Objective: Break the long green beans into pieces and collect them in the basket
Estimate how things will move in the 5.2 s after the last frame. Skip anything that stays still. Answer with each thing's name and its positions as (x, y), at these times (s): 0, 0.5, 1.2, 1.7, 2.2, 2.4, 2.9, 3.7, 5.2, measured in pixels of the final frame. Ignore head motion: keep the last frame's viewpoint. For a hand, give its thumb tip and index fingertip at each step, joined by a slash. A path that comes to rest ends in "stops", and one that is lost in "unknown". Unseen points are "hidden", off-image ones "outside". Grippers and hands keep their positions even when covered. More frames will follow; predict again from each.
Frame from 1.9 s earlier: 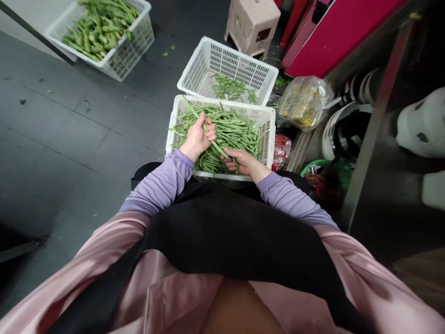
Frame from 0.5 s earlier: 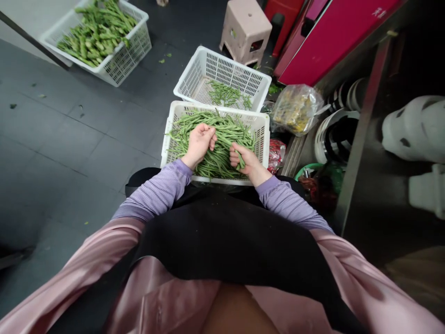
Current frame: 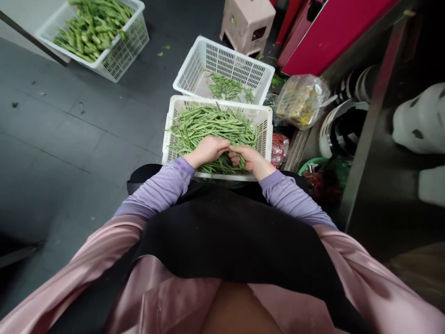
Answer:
handful of green beans: (236, 156) (250, 155) (244, 139) (240, 147) (238, 158) (239, 154) (234, 153) (238, 159) (244, 141)
left hand: (226, 149)/(222, 152) (218, 152)/(217, 156) (236, 153)/(233, 160) (230, 143)/(221, 155) (224, 128)/(219, 137) (235, 141)/(227, 149) (227, 135)/(222, 138) (226, 152)/(227, 155) (234, 148)/(228, 154)
right hand: (225, 144)/(232, 148) (233, 146)/(241, 144) (233, 133)/(238, 139) (229, 141)/(235, 146) (227, 150)/(231, 153) (229, 144)/(233, 148) (226, 151)/(229, 154) (226, 145)/(230, 151) (235, 139)/(244, 140)

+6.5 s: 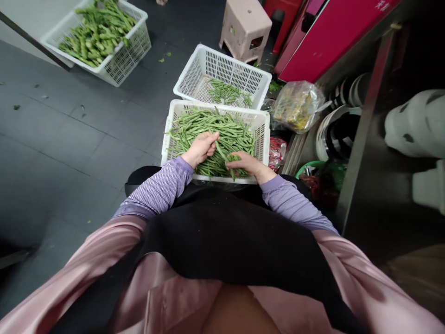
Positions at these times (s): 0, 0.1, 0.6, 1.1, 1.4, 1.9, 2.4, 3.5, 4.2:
handful of green beans: (228, 160) (230, 158) (238, 156) (236, 158) (236, 161) (243, 159) hidden hidden hidden
bunch of long green beans: hidden hidden hidden hidden hidden hidden hidden (216, 123) (252, 122)
left hand: (224, 129)/(217, 140) (223, 126)/(217, 137) (231, 141)/(224, 145) (225, 133)/(218, 139) (230, 153)/(225, 156) (223, 155)/(221, 155) (218, 166)/(222, 160) (237, 150)/(235, 140) (235, 163)/(230, 161)
right hand: (224, 165)/(228, 165) (227, 160)/(229, 162) (231, 145)/(234, 149) (227, 148)/(229, 152) (228, 148)/(231, 152) (233, 148)/(235, 148) (225, 124)/(225, 117) (212, 137)/(211, 130) (263, 84)/(264, 99)

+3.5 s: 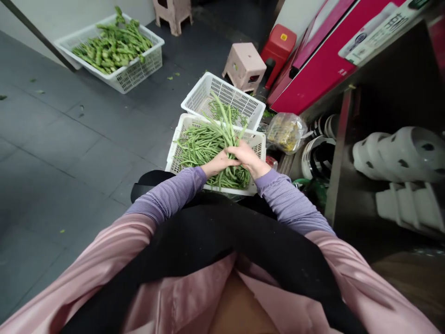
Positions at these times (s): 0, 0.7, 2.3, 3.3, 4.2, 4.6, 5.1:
bunch of long green beans: (228, 137) (259, 140) (206, 134) (225, 150) (226, 145) (210, 139) (212, 135)
left hand: (245, 162)/(241, 154) (243, 173)/(238, 171) (215, 127)/(211, 130) (240, 156)/(234, 155) (237, 149)/(230, 152) (220, 131)/(214, 135) (225, 132)/(218, 136)
right hand: (224, 149)/(223, 143) (268, 112)/(268, 123) (255, 141)/(253, 152) (231, 146)/(233, 156) (244, 144)/(248, 151) (226, 165)/(231, 169) (242, 154)/(247, 155)

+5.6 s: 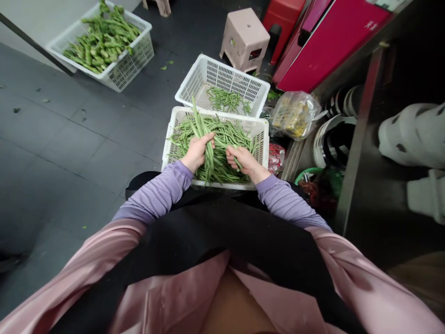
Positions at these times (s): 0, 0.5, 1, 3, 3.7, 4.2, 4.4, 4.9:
bunch of long green beans: (204, 141) (220, 146) (203, 136) (195, 137) (207, 143) (207, 142) (203, 138) (215, 141)
left hand: (219, 131)/(213, 137) (234, 151)/(225, 153) (216, 124)/(211, 128) (198, 116)/(200, 128) (220, 128)/(214, 137) (220, 127)/(214, 134) (215, 122)/(209, 130) (230, 141)/(224, 144)
right hand: (220, 145)/(227, 155) (225, 138)/(227, 151) (222, 146)/(228, 156) (217, 166)/(221, 165) (223, 145)/(228, 148) (223, 148)/(229, 155) (223, 148)/(232, 155) (241, 133)/(243, 145)

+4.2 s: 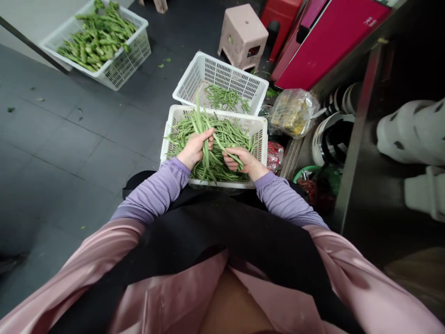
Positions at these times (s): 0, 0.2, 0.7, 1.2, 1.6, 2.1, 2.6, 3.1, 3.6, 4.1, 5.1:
bunch of long green beans: (204, 141) (200, 137) (213, 140) (206, 143) (214, 137) (216, 141) (202, 141) (200, 140) (204, 138) (196, 135) (213, 139)
left hand: (218, 126)/(212, 133) (212, 121)/(207, 129) (228, 140)/(222, 143) (220, 132)/(215, 137) (225, 143)/(220, 145) (222, 148)/(217, 146) (209, 124)/(208, 134) (207, 120)/(207, 131) (219, 128)/(212, 138) (211, 120)/(207, 127) (222, 143)/(216, 144)
right hand: (221, 147)/(227, 154) (221, 147)/(230, 154) (239, 132)/(241, 144) (219, 144)/(225, 156) (234, 131)/(238, 145) (215, 144)/(223, 155) (246, 73)/(238, 91) (214, 167)/(219, 171) (242, 136)/(245, 139) (222, 149)/(227, 157) (223, 139)/(229, 152)

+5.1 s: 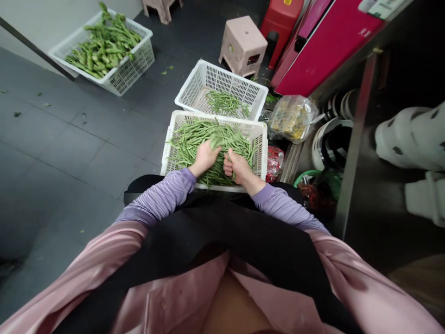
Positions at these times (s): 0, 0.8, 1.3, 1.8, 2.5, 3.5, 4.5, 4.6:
bunch of long green beans: (215, 143) (206, 144) (224, 148) (208, 141) (205, 144) (214, 150) (195, 136) (196, 135)
left hand: (224, 147)/(218, 148) (225, 136)/(220, 143) (234, 153)/(225, 158) (225, 137)/(218, 142) (215, 128)/(217, 137) (228, 139)/(220, 153) (209, 119)/(207, 126) (208, 118)/(206, 124)
right hand: (225, 143)/(231, 156) (233, 148)/(233, 151) (228, 145)/(232, 152) (230, 152)/(236, 157) (225, 151)/(233, 156) (223, 156)/(226, 157) (230, 150)/(237, 155) (231, 147)/(239, 154)

